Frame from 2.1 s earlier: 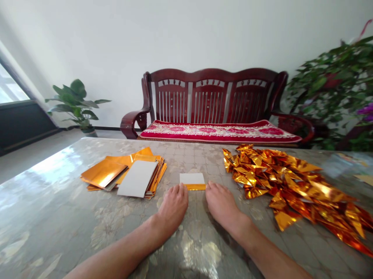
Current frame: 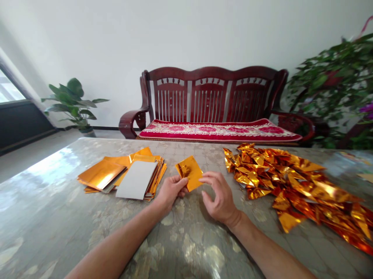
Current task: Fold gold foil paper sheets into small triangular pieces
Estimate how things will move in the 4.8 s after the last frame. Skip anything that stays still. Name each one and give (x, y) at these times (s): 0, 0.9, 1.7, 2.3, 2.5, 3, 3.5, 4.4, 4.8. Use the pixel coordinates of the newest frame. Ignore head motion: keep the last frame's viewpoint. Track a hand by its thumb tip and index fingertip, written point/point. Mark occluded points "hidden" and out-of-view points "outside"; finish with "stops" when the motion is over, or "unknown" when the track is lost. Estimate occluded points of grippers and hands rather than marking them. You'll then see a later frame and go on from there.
gold foil paper sheet: (190, 173) (192, 187) (194, 190) (193, 193) (192, 192) (195, 191) (196, 187) (193, 187) (193, 187)
left hand: (190, 177)/(186, 186) (192, 187)/(192, 183) (187, 187)/(190, 184) (184, 184)/(186, 186) (183, 184)/(185, 184) (192, 195)/(192, 194) (190, 187)/(186, 196) (185, 187)/(181, 190) (183, 186)/(180, 190)
right hand: (206, 191)/(200, 180) (203, 187)/(200, 176) (204, 187)/(199, 188) (206, 194)/(197, 187) (200, 196)/(199, 192) (199, 195)/(198, 192) (207, 183)/(204, 186) (206, 186)/(205, 190) (206, 186)/(205, 190)

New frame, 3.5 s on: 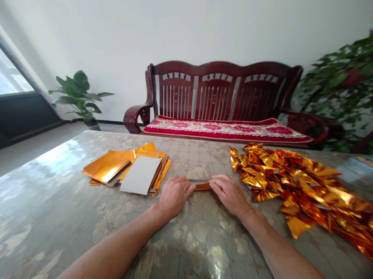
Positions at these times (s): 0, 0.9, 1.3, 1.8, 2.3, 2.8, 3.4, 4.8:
left hand: (195, 186)/(190, 194) (189, 185)/(185, 188) (187, 184)/(184, 188) (187, 181)/(183, 187) (188, 180)/(182, 185) (188, 181)/(182, 185) (185, 182)/(182, 187) (205, 213)/(201, 189)

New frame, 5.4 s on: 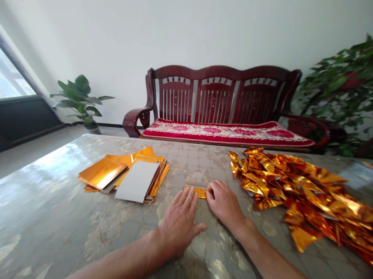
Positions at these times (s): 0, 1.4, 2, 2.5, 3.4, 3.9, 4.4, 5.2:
left hand: (207, 226)/(198, 194) (205, 218)/(201, 194) (201, 216)/(197, 194) (198, 215)/(195, 194) (194, 204)/(198, 195) (192, 195)/(196, 197) (193, 193)/(194, 194) (191, 188)/(191, 181)
right hand: (211, 190)/(210, 194) (212, 189)/(209, 189) (207, 204)/(201, 198) (218, 205)/(209, 194) (216, 195)/(212, 193) (208, 194)/(207, 197) (208, 190)/(208, 195) (200, 194)/(201, 196)

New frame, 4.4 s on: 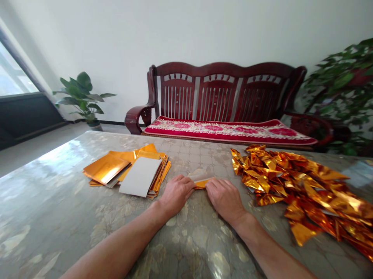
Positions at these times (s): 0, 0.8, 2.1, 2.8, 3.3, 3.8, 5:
left hand: (195, 189)/(196, 189) (192, 184)/(193, 177) (190, 183)/(193, 176) (184, 186)/(191, 183) stops
right hand: (210, 186)/(210, 191) (202, 189)/(203, 191) (202, 186)/(204, 191) stops

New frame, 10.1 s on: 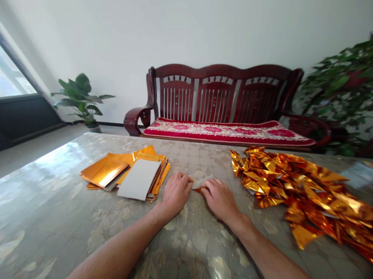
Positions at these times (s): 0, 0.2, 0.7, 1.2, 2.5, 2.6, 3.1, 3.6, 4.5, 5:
gold foil paper sheet: (199, 186) (198, 187) (197, 186) (200, 185) (199, 185) (198, 185) (197, 186) (200, 185) (205, 186) (204, 192)
left hand: (190, 183)/(191, 183) (190, 184)/(189, 186) (185, 185)/(190, 182) (193, 186)/(192, 190) (193, 185)/(189, 188) (189, 184)/(188, 186) (186, 190)/(194, 191) (193, 198)/(202, 194) (196, 199)/(201, 197) (199, 209)/(199, 209)
right hand: (203, 187)/(203, 193) (202, 188)/(203, 193) (203, 188)/(203, 193) (203, 187)/(204, 192) (202, 188)/(203, 191) (202, 188)/(203, 190) (202, 188)/(203, 191) (204, 187)/(203, 186) (215, 184)/(211, 184) (214, 185)/(214, 186)

